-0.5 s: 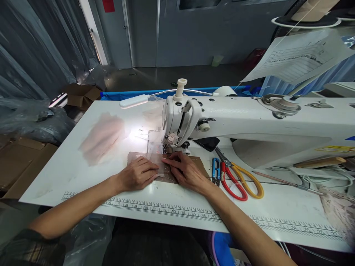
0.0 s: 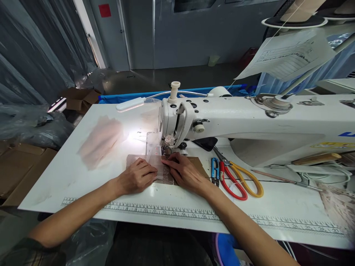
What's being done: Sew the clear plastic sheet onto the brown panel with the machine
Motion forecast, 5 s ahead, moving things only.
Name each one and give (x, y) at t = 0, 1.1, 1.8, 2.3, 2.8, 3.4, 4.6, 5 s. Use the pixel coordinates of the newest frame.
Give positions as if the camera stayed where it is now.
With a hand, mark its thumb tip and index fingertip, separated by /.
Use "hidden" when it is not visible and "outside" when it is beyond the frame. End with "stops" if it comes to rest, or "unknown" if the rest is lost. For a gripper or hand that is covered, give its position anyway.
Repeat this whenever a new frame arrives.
sheer pink mesh piece: (156, 169) (153, 174) (153, 174) (154, 172) (157, 162) (158, 162) (155, 163) (156, 159)
left hand: (156, 175)/(158, 175) (160, 184)/(157, 167) (158, 169)/(158, 161) (160, 168)/(159, 157) (160, 160)/(160, 154) (159, 163)/(161, 153) (161, 163)/(158, 162) (160, 163)/(160, 160)
right hand: (171, 166)/(161, 160) (172, 177)/(160, 168) (171, 175)/(160, 168) (171, 176)/(161, 169) (171, 169)/(161, 163) (172, 169)/(161, 163) (171, 169)/(162, 162) (171, 169)/(162, 160)

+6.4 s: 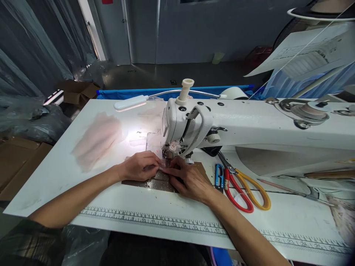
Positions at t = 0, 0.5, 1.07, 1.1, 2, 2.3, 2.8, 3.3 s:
sheer pink mesh piece: (158, 163) (160, 164) (161, 161) (161, 161) (158, 160) (156, 157) (154, 151) (152, 142)
left hand: (158, 167)/(160, 169) (158, 171)/(159, 172) (159, 175)/(160, 174) (159, 176)/(160, 174) (158, 183)/(160, 172) (158, 180)/(160, 168) (158, 176)/(161, 162) (158, 174)/(161, 157)
right hand: (172, 176)/(159, 170) (174, 178)/(160, 175) (175, 174)/(164, 168) (175, 172)/(164, 166) (172, 172)/(163, 166) (172, 170)/(163, 161) (172, 170)/(163, 161) (176, 163)/(169, 163)

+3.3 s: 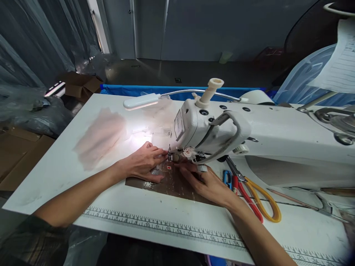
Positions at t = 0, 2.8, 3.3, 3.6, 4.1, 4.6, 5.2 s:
sheer pink mesh piece: (161, 145) (155, 127) (155, 127) (155, 127) (155, 127) (155, 127) (155, 124)
sheer pink mesh piece: hidden (159, 196) (161, 198) (156, 189) (147, 206) (148, 190) (153, 185)
left hand: (163, 177)/(166, 159) (167, 216)/(163, 208) (154, 165)/(152, 163) (157, 171)/(150, 168) (137, 161)/(137, 157) (152, 149)/(146, 148) (164, 134)/(163, 131)

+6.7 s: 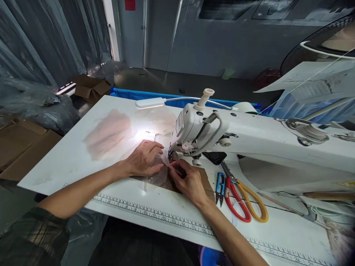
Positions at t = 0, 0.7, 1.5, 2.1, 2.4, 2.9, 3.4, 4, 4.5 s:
sheer pink mesh piece: (157, 171) (160, 173) (161, 172) (164, 172) stops
left hand: (162, 164)/(163, 155) (160, 170)/(163, 170) (163, 177)/(160, 178) (163, 176)/(161, 176) (163, 175)/(161, 177) (162, 175)/(163, 176) (162, 176)/(162, 176) (166, 170)/(169, 167) (166, 173)/(169, 164)
right hand: (171, 168)/(170, 167) (173, 175)/(164, 172) (175, 170)/(166, 162) (176, 173)/(166, 165) (178, 170)/(170, 161) (176, 177)/(165, 171) stops

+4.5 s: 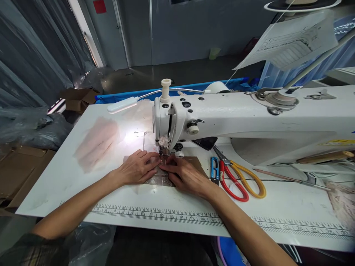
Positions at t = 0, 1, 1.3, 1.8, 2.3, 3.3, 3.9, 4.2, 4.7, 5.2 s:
sheer pink mesh piece: (156, 169) (155, 169) (154, 169) (154, 171) (150, 167) (153, 164) (153, 163) (153, 163) (154, 163) (154, 157)
left hand: (157, 170)/(160, 161) (152, 170)/(153, 173) (151, 171)/(151, 174) (151, 171)/(150, 174) (149, 160)/(152, 160) (155, 163)/(156, 156) (155, 165)/(158, 154) (156, 165)/(158, 154) (157, 165)/(157, 162) (158, 161)/(158, 156)
right hand: (170, 172)/(158, 168) (167, 166)/(157, 159) (168, 167)/(157, 160) (167, 172)/(155, 168) (168, 172)/(156, 168) (168, 169)/(158, 164) (168, 169)/(158, 163) (168, 169)/(158, 164) (168, 170)/(158, 164) (167, 167)/(159, 158)

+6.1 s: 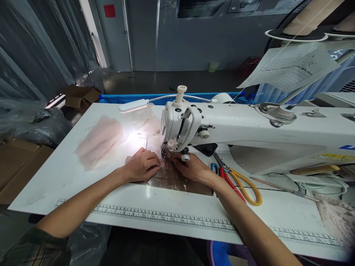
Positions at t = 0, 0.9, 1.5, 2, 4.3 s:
sheer pink mesh piece: (156, 158) (156, 160) (157, 160) (157, 156) (147, 131)
left hand: (159, 166)/(159, 167) (161, 174)/(160, 173) (159, 177)/(158, 173) (161, 176)/(160, 166) (116, 139)/(122, 140)
right hand: (175, 160)/(173, 163) (173, 167)/(163, 161) stops

